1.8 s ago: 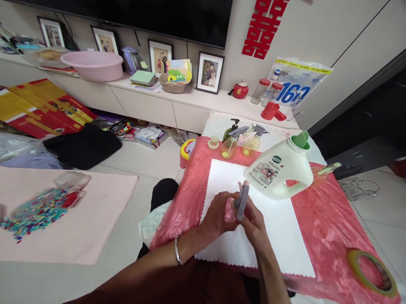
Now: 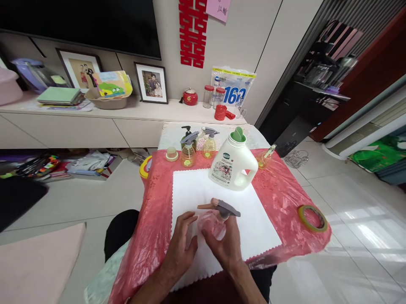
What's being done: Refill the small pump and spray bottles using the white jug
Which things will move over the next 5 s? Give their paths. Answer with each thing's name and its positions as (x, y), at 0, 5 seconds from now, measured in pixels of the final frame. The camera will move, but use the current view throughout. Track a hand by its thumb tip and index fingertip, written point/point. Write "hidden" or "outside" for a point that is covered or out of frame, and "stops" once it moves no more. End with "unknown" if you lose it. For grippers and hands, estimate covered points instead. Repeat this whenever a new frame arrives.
clear pink bottle: (211, 225) (257, 177)
grey and pink spray head: (224, 209) (273, 167)
grey and green spray head: (189, 139) (204, 200)
right hand: (208, 225)/(215, 203) (194, 211)/(195, 200)

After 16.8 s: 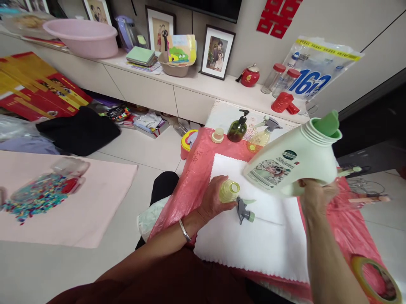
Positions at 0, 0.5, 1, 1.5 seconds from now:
white detergent jug: (295, 169) (276, 163) stops
grey and green spray head: (244, 211) (244, 211) (243, 211) (353, 204)

